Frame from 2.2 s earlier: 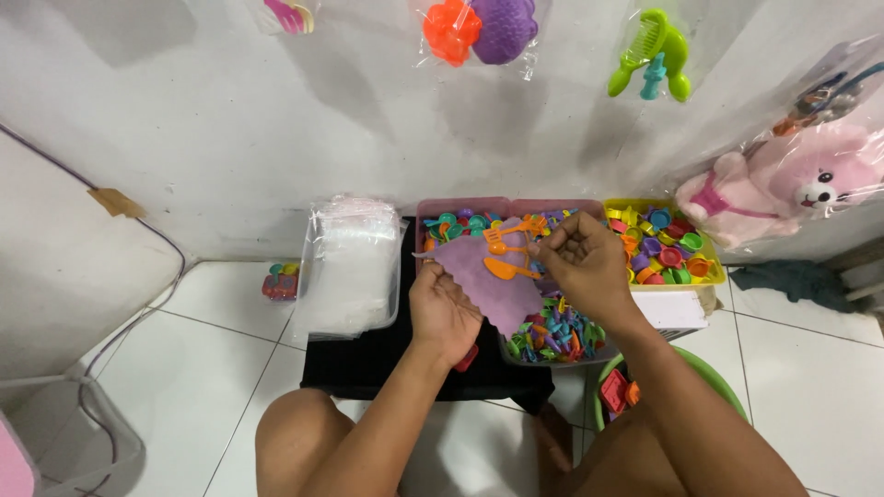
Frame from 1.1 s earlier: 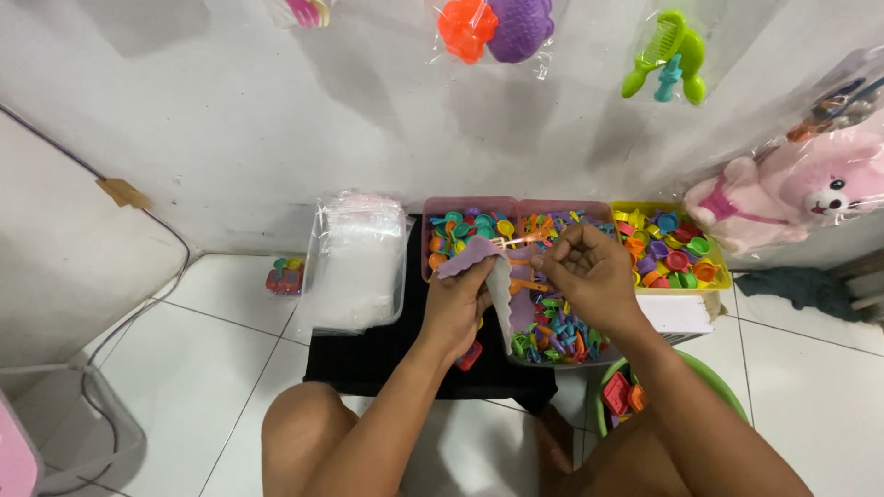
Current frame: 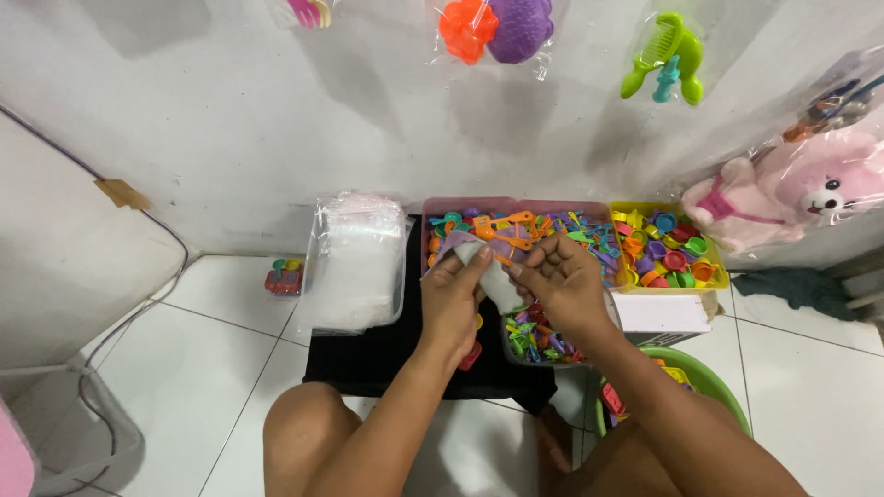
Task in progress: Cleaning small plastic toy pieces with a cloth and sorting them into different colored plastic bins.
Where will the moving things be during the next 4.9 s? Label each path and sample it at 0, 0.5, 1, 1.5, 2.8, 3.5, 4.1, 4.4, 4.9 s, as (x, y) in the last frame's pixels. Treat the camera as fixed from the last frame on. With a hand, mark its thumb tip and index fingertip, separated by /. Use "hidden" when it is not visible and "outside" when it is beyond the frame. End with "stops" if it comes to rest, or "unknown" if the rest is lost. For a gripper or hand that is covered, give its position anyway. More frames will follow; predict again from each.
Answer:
orange toy utensil set: (507, 240) (513, 252) (530, 271) (541, 291) (533, 262) (527, 252) (526, 254) (525, 256) (528, 249)
left hand: (488, 253)/(487, 248) (497, 255)/(489, 249) (480, 243)/(499, 242) (524, 269)/(513, 263) (507, 255)/(497, 249) (525, 272)/(505, 260) (506, 262)/(489, 248) (501, 255)/(486, 246) (518, 262)/(499, 251)
right hand: (515, 266)/(530, 266) (531, 279)/(532, 237) (542, 248)/(542, 245) (535, 267)/(534, 260) (549, 251)/(550, 242) (533, 271)/(542, 244) (538, 259)/(547, 242) (543, 254)/(554, 244) (536, 249)/(543, 244)

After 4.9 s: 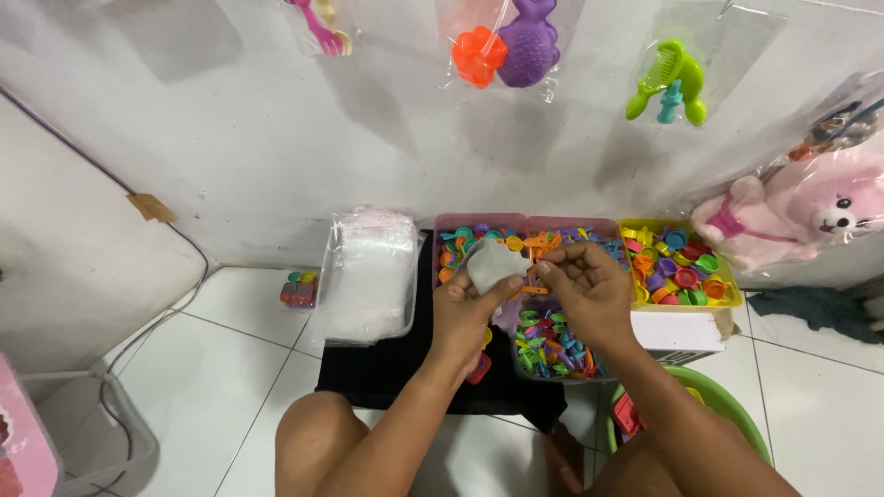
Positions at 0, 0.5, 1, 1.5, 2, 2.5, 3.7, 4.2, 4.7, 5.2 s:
purple cleaning cloth: (495, 271) (489, 266) (482, 263) (475, 254) (466, 252) (453, 250) (415, 250) (450, 263) (471, 278) (470, 287)
orange toy utensil set: (535, 264) (519, 251) (493, 270) (488, 283) (512, 261) (522, 257) (454, 325) (464, 335) stops
left hand: (525, 276)/(506, 265) (487, 269)/(493, 268) (437, 240)/(472, 243) (457, 253)/(451, 255) (490, 264)/(471, 250) (472, 261)/(455, 248) (434, 270)/(418, 261) (449, 289)/(417, 260) (447, 250)/(452, 255) (469, 285)/(457, 291)
right hand: (543, 264)/(550, 259) (544, 259)/(558, 244) (516, 276)/(518, 265) (534, 267)/(532, 265) (538, 273)/(543, 255) (556, 276)/(551, 258) (465, 340)/(468, 341) (550, 300)/(545, 296) (574, 326)/(571, 322) (571, 306)/(569, 305)

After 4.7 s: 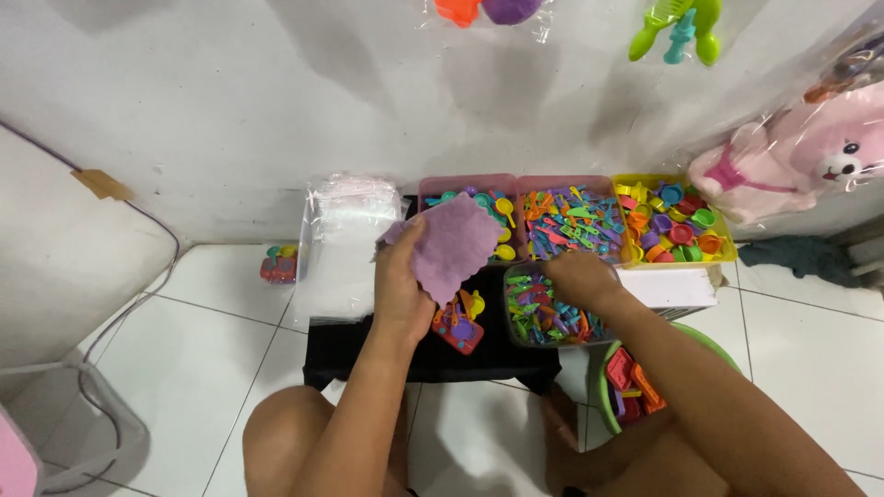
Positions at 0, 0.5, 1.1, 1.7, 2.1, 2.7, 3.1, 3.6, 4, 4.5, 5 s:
purple cleaning cloth: (450, 244) (452, 253) (500, 267) (471, 257) (476, 249) (485, 261) (480, 259) (483, 284) (481, 284) (476, 263) (475, 270)
small green toy utensil: hidden hidden (508, 256) (475, 264) (481, 255) (494, 253) (484, 255) (483, 266) (481, 265) (481, 260) (470, 270)
left hand: (422, 215)/(429, 220) (450, 251)/(438, 258) (505, 253)/(503, 264) (441, 236)/(465, 230) (454, 238)/(473, 229) (465, 240)/(482, 235) (454, 242)/(474, 238) (457, 250)/(475, 255) (463, 246)/(477, 253) (452, 239)/(467, 248) (455, 244)/(471, 249)
right hand: (563, 285)/(560, 282) (560, 266)/(557, 265) (514, 247)/(508, 240) (484, 272)/(478, 264) (487, 264)/(482, 267) (502, 257)/(496, 255) (493, 262)/(489, 262) (496, 269)/(494, 270) (490, 272)/(490, 272) (486, 268)/(483, 263) (479, 275)/(475, 275)

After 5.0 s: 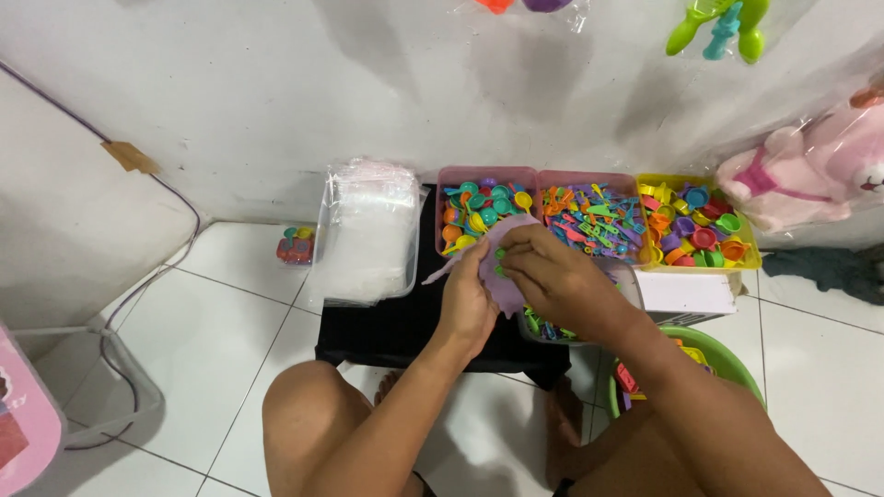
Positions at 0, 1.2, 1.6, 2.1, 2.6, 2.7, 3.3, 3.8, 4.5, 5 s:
purple cleaning cloth: (500, 262) (495, 250) (474, 236) (491, 233) (490, 233) (484, 238) (484, 248) (473, 244) (490, 264) (498, 260)
small green toy utensil: (500, 262) (523, 245) (515, 279) (507, 313) stops
small teal toy utensil: hidden hidden hidden hidden hidden hidden hidden hidden (578, 246) (509, 258)
left hand: (482, 235)/(497, 241) (473, 230)/(481, 240) (454, 209)/(460, 224) (467, 222)/(475, 229) (431, 214)/(451, 204) (419, 217)/(447, 200) (420, 225)/(449, 212) (403, 223)/(440, 210) (443, 229)/(467, 228) (484, 239)/(501, 236)
right hand: (507, 268)/(502, 267) (530, 238)/(529, 243) (487, 299)/(490, 296) (530, 236)/(519, 233) (584, 251)/(575, 252) (608, 236)/(606, 236) (618, 312)/(615, 307) (591, 330)/(580, 307) (591, 253)/(588, 229) (517, 263)/(514, 257)

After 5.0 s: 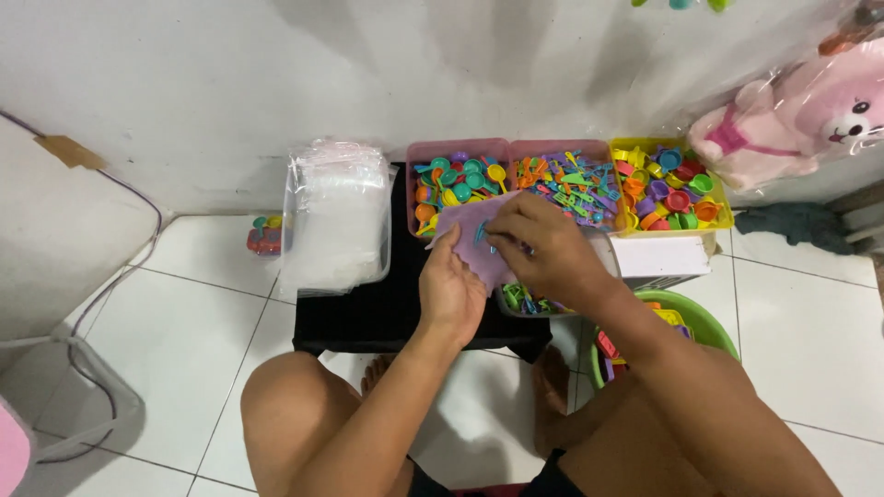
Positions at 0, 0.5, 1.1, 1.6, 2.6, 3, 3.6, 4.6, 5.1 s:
purple cleaning cloth: (472, 237) (446, 215) (412, 210) (434, 217) (432, 227) (420, 228) (410, 244) (395, 235) (364, 302)
small teal toy utensil: (482, 235) (462, 222) (449, 216) (467, 222) (476, 220) (472, 223) (476, 236) (465, 277) (461, 292)
left hand: (456, 216)/(474, 212) (443, 212)/(466, 206) (424, 211)/(451, 209) (437, 222)/(463, 206) (446, 226)/(473, 211) (441, 220)/(469, 211) (444, 212)/(449, 244) (435, 223)/(430, 241) (384, 277)/(382, 218)
right hand: (490, 240)/(487, 234) (483, 227)/(465, 228) (454, 260)/(445, 231) (478, 228)/(472, 216) (487, 232)/(486, 231) (486, 237)/(484, 238) (484, 245)/(488, 244) (473, 292)/(467, 278) (537, 224)/(529, 212)

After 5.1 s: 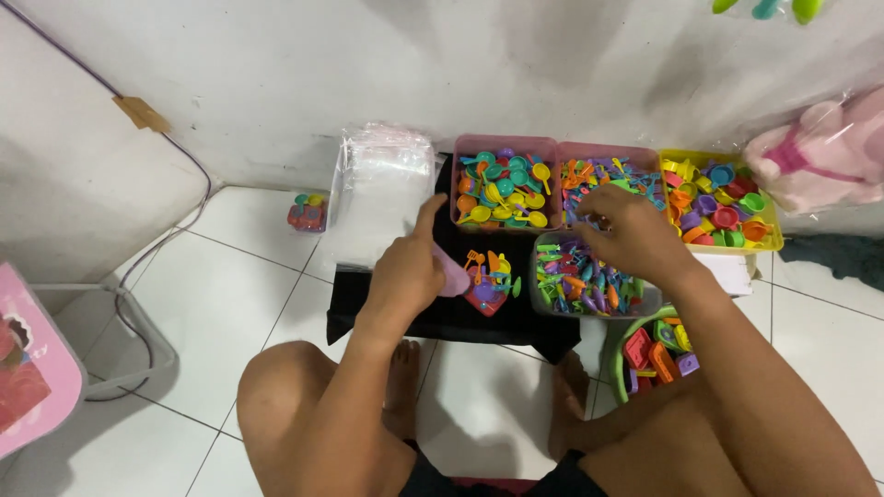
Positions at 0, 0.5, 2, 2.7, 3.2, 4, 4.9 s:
purple cleaning cloth: (447, 273) (388, 315) (394, 299) stops
orange toy utensil set: (482, 264) (482, 264) (482, 264) (482, 264) (482, 264) (482, 264) (467, 241)
clear plastic bag: hidden hidden (381, 189) (534, 148) (522, 192) (483, 161) (450, 143)
red toy stove: (486, 294) (486, 294) (486, 294) (486, 294) (486, 294) (486, 294) (456, 274)
purple toy pan: (485, 291) (485, 291) (485, 291) (485, 291) (485, 291) (485, 291) (466, 277)
left hand: (426, 263)/(429, 205) (393, 287)/(397, 281) (423, 178)/(422, 172) (545, 176)/(547, 153) (531, 161)/(514, 141) (464, 126)/(472, 125) (426, 118)/(437, 114)
right hand: (584, 228)/(577, 216) (569, 230)/(558, 215) (573, 224)/(561, 212) (507, 216)/(528, 151) (548, 175)/(535, 178) (506, 274)/(500, 267) (464, 304)/(440, 247)

